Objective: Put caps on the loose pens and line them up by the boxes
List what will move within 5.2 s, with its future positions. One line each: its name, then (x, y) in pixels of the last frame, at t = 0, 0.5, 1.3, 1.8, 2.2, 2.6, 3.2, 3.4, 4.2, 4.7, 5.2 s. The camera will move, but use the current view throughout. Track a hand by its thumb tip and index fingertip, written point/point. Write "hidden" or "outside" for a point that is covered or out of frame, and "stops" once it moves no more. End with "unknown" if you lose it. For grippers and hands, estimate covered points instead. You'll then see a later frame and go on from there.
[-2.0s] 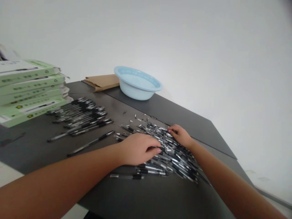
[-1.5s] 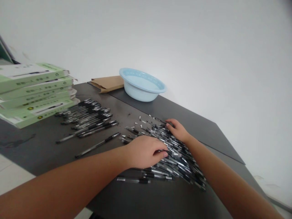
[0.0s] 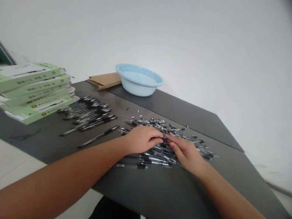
capped black gel pen: (99, 137) (99, 134) (99, 130) (107, 128) (107, 128) hidden hidden hidden hidden hidden hidden
pile of loose pen parts: (169, 139) (176, 147) (179, 150) (181, 147) (181, 145) (183, 143) (186, 135) (184, 134) (187, 134) stops
clear pen barrel with black grip: (132, 166) (132, 166) (132, 166) (132, 166) (145, 158) (154, 150) (163, 144) (165, 146) hidden hidden hidden
clear gel pen with black grip: hidden hidden hidden hidden hidden hidden hidden hidden (152, 142) (153, 141) (171, 144)
clear pen barrel with black grip: hidden hidden hidden hidden hidden hidden hidden hidden (169, 151) (169, 151) (176, 142)
left hand: (162, 142)/(164, 140) (127, 137)/(130, 131) (96, 132)/(85, 116) (124, 154)/(123, 143) (134, 157)/(136, 156) (143, 149)/(142, 149) (159, 147)/(157, 142) (160, 147)/(158, 145) (155, 146)/(155, 144) (156, 145)/(155, 144) (168, 143)/(164, 143)
right hand: (171, 145)/(165, 137) (159, 172)/(156, 149) (154, 167)/(146, 159) (158, 168)/(156, 162) (165, 164)/(164, 163) (170, 155)/(170, 156) (175, 151)/(176, 151) (174, 151)/(175, 152) (177, 155)/(176, 156) (177, 156)/(176, 157) (175, 150)/(175, 160)

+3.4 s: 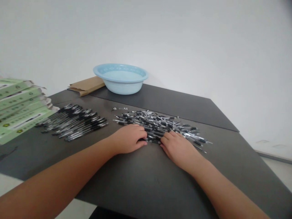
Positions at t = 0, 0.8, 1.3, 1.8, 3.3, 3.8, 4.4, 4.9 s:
clear gel pen with black grip: hidden (138, 139) (139, 139) (152, 139) (144, 137) stops
clear pen barrel with black grip: hidden (157, 145) (157, 145) (157, 136) (153, 137) stops
left hand: (147, 144)/(144, 142) (141, 143)/(141, 141) (142, 142)/(142, 141) (149, 138)/(148, 139) (126, 111)/(124, 115) stops
right hand: (162, 144)/(163, 145) (165, 148)/(165, 149) (165, 150)/(165, 151) (154, 145)/(158, 155) (150, 146)/(151, 154) stops

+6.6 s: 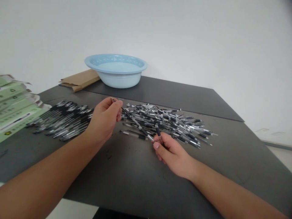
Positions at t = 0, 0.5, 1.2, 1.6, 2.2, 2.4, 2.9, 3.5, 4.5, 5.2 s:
clear gel pen with black grip: (146, 133) (147, 133) (147, 133) (145, 127) (143, 128) (147, 141) (147, 142) (157, 141) (159, 143) (159, 148)
silver pen tip cone: hidden hidden hidden hidden hidden hidden hidden (174, 145) (172, 146) (169, 151)
left hand: (124, 103)/(119, 109) (124, 103)/(119, 108) (128, 104)/(123, 112) (156, 133)/(156, 138) (148, 130)/(142, 138) (152, 143)/(146, 147) (153, 146)/(147, 148) (153, 143)/(153, 143) (153, 144)/(154, 145) (154, 149)/(156, 150)
right hand: (154, 143)/(154, 147) (155, 142)/(155, 147) (155, 142)/(154, 147) (155, 141)/(150, 144) (158, 116)/(155, 113) (152, 110)/(150, 108) (153, 109)/(152, 110) (171, 147)/(169, 143) (170, 148)/(167, 144) (167, 154)/(166, 151)

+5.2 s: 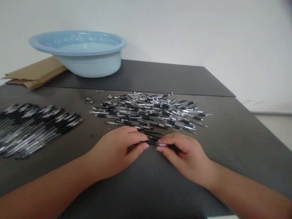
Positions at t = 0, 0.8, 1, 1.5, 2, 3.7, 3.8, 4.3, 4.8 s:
clear gel pen with black grip: (151, 143) (152, 145) (153, 149) (149, 148) (150, 145) (135, 143) (136, 143) (141, 144) (149, 140)
silver pen tip cone: (162, 145) (160, 147) (161, 151) (159, 149) (162, 147) (144, 148) (145, 148) (152, 146) hidden
clear pen cap with black clip: hidden hidden hidden hidden hidden (191, 108) (187, 112) (162, 143) (161, 141)
left hand: (145, 146)/(148, 145) (144, 147)/(149, 146) (146, 150)/(149, 150) (147, 150)/(147, 151) (143, 147)/(144, 150) (143, 146)/(125, 150) (144, 146)/(126, 151) (149, 147)/(130, 153) (143, 145)/(148, 145)
right hand: (160, 149)/(158, 146) (164, 152)/(161, 151) (164, 154)/(163, 156) (164, 152)/(161, 153) (176, 140)/(172, 132) (190, 109)/(192, 105) (186, 114)/(190, 111) (164, 150)/(170, 145) (164, 147)/(165, 142)

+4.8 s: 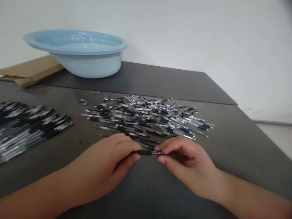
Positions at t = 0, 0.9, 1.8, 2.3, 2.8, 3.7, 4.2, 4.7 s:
clear gel pen with black grip: (144, 153) (113, 156) (126, 154) (102, 150) stops
thin black ink refill: hidden hidden hidden hidden hidden hidden (183, 133) (190, 137)
left hand: (136, 156)/(143, 156) (130, 147)/(131, 147) (116, 159)/(123, 138) (155, 146)/(157, 147) (149, 147)/(156, 144) (149, 146)/(154, 140) (149, 145)/(154, 137) (151, 148)/(157, 137)
right hand: (160, 161)/(161, 155) (160, 164)/(167, 128) (213, 116)/(209, 104) (198, 125)/(192, 122) (194, 141)/(196, 138) (191, 138)/(191, 140) (193, 140)/(191, 141) (198, 139)/(194, 140)

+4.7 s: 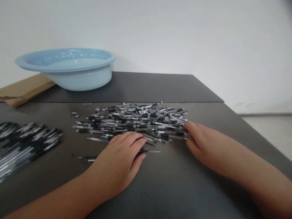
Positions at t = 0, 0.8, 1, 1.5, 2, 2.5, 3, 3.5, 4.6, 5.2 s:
thin black ink refill: (179, 137) (159, 144) (177, 129) (163, 163) (164, 151) (161, 155) (151, 156) (155, 165) (162, 170) (161, 168)
clear pen barrel with black grip: hidden (141, 153) (133, 149) (133, 159) (142, 156) (144, 156) (139, 158) (144, 164) (148, 168) (148, 166)
left hand: (142, 153)/(148, 141) (144, 157)/(147, 145) (139, 150)/(137, 147) (136, 158)/(140, 162) (140, 158)/(142, 162) (139, 159)/(144, 158) (142, 158)/(144, 165) (144, 165)/(148, 169) (144, 172)/(148, 171) (145, 171)/(147, 170)
right hand: (186, 139)/(183, 140) (166, 143)/(165, 145) (169, 139)/(173, 146) (166, 163)/(171, 165) (173, 152)/(180, 153) (167, 162)/(170, 153) (171, 132)/(167, 130) (168, 131)/(161, 128) (161, 103)/(161, 103) (164, 102)/(162, 103)

